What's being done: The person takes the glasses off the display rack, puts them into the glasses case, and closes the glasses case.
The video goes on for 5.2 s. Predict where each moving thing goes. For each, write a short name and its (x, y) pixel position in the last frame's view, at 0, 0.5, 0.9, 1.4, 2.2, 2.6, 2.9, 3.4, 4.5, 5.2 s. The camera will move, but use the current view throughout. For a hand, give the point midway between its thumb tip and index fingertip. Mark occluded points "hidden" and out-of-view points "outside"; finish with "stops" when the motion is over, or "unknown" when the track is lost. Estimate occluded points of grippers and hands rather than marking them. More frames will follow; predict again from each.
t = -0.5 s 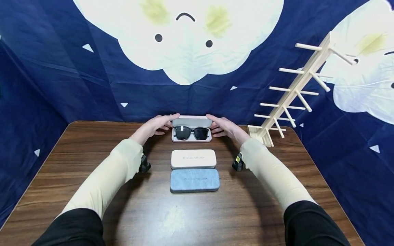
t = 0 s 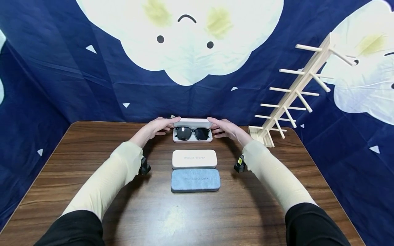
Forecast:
pink glasses case: (193, 131) (193, 132) (193, 132) (193, 134) (193, 133) (193, 133) (193, 133) (193, 134) (194, 138) (194, 139)
left hand: (172, 123) (172, 124) (172, 124) (172, 127) (171, 128) (171, 130) (171, 132) (172, 134) (171, 137) (170, 137)
right hand: (204, 123) (204, 124) (204, 125) (204, 127) (204, 130) (203, 132) (204, 134) (204, 136) stops

